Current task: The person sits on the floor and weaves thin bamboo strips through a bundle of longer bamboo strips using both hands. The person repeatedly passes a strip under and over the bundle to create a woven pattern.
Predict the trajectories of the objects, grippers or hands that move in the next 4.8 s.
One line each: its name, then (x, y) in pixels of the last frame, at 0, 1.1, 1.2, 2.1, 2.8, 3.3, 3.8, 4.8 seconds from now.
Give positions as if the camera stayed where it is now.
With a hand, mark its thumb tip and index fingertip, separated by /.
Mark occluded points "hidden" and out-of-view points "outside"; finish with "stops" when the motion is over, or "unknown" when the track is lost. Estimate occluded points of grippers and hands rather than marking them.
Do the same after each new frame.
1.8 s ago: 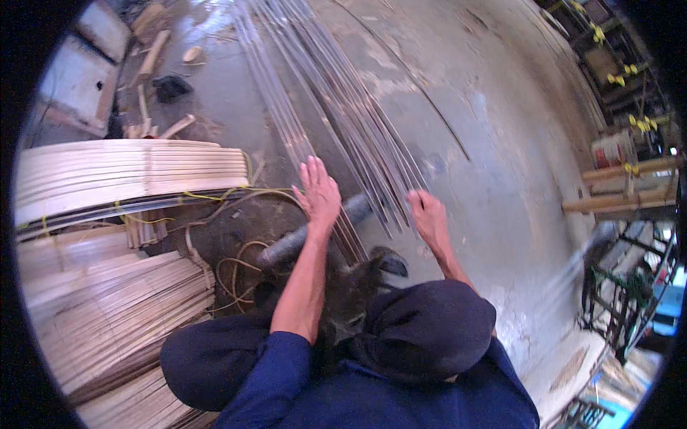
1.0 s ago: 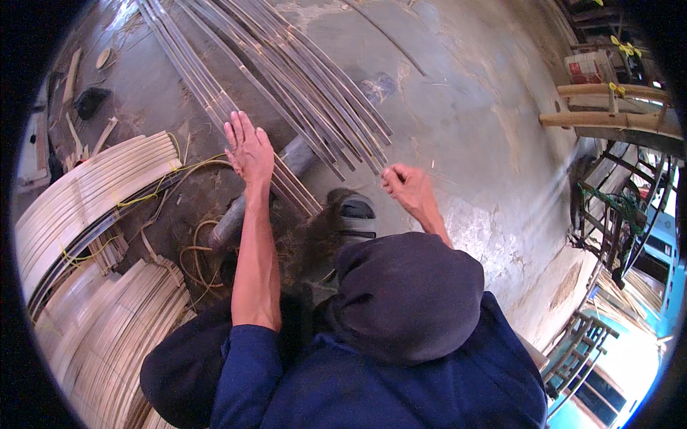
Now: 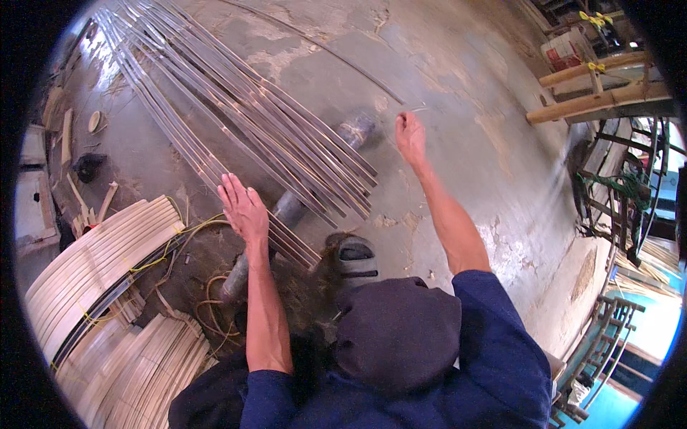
long dark bamboo strip: (301, 34) (193, 110) (191, 111) (198, 129) (216, 157) (212, 151) (212, 151) hidden
left hand: (249, 189)/(230, 173) (265, 184)/(243, 169) (265, 186)/(242, 171) (260, 184)/(240, 170) stops
right hand: (399, 118)/(400, 115) (299, 200)/(302, 205) (295, 205)/(298, 210) (304, 222)/(296, 204) (324, 239)/(321, 236) (332, 232)/(330, 228) (339, 246)/(340, 242) (335, 160)/(337, 167)

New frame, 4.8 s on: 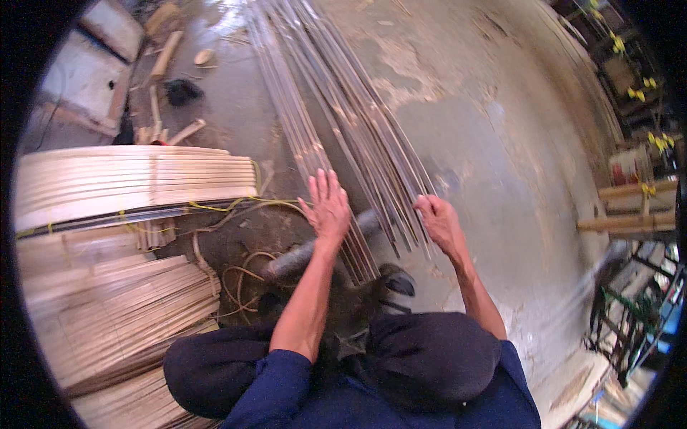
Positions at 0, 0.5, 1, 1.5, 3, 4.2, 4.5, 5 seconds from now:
long dark bamboo strip: (367, 97) (313, 104) (313, 121) (325, 146) (316, 124) stops
right hand: (421, 200)/(419, 207) (373, 225)/(374, 209) (367, 234)/(365, 217) (370, 239)/(367, 220) (399, 217)/(407, 202) (393, 200)/(402, 194) (388, 204)/(392, 201) (393, 195)/(400, 189)

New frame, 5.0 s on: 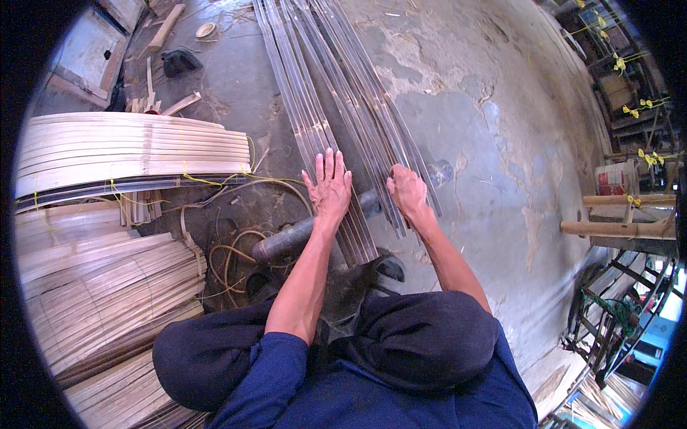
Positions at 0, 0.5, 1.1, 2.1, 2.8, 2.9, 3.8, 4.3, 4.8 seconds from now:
long dark bamboo strip: (363, 99) (351, 103) (339, 89) (329, 123) stops
right hand: (390, 180)/(397, 175) (382, 188)/(383, 175) (383, 185)/(387, 171) (373, 223)/(371, 208) (415, 222)/(415, 215) (408, 220)/(411, 213) (411, 248)/(408, 251) (427, 231)/(418, 232) (424, 230)/(425, 228)

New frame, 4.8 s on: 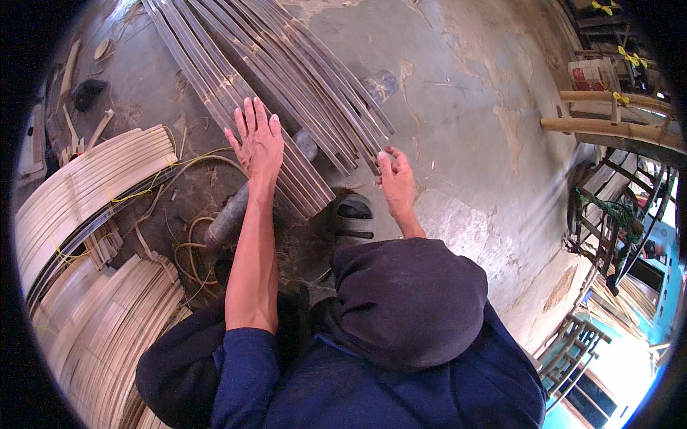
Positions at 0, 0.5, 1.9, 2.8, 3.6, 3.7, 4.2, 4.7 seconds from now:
long dark bamboo strip: (327, 51) (328, 44) (240, 61) (245, 68) (243, 67) (243, 67) hidden hidden
long dark bamboo strip: hidden hidden hidden hidden (309, 57) (310, 59) (254, 46) (248, 56)
right hand: (382, 155)/(383, 151) (403, 120)/(401, 123) (315, 154)/(310, 134) (323, 160)/(313, 140) (390, 158)/(393, 153) (381, 157)/(379, 155) (322, 136)/(322, 126) (319, 146)/(313, 128)

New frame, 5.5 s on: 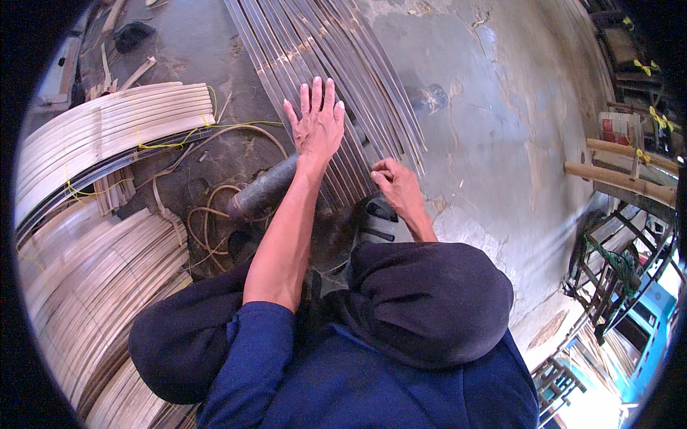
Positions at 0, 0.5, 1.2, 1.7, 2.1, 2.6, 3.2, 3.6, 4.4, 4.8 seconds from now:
long dark bamboo strip: hidden (376, 44) (401, 36) (412, 52) stops
long dark bamboo strip: hidden hidden hidden hidden (366, 62) (376, 68) (357, 39) outside (309, 11) (307, 26)
right hand: (375, 174)/(377, 167) (420, 120)/(407, 134) (438, 128)/(439, 117) (424, 156)/(421, 168) (413, 165)/(415, 163) (417, 167)/(414, 167) (410, 167)/(405, 168) (395, 117)/(394, 130) (383, 153)/(380, 147) (367, 150)/(367, 132)

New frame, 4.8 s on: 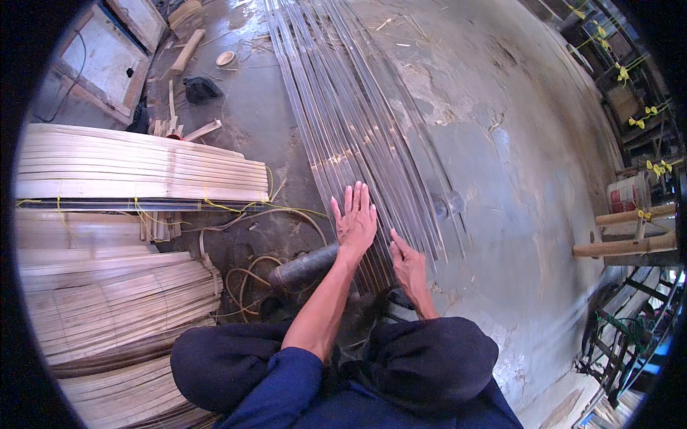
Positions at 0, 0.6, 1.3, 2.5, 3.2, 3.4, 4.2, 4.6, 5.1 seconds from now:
long dark bamboo strip: (354, 134) (358, 161) (353, 166) (355, 161) (334, 121) stops
long dark bamboo strip: hidden hidden hidden hidden hidden (385, 169) (384, 112) (366, 117) (374, 131)
right hand: (393, 247)/(394, 232) (392, 248)/(388, 233) (390, 250)/(393, 248) (389, 246)/(391, 234) (423, 233)/(421, 226) (407, 258)/(416, 248) (429, 218)/(423, 219) (411, 240)/(408, 247) (417, 260)/(414, 260)

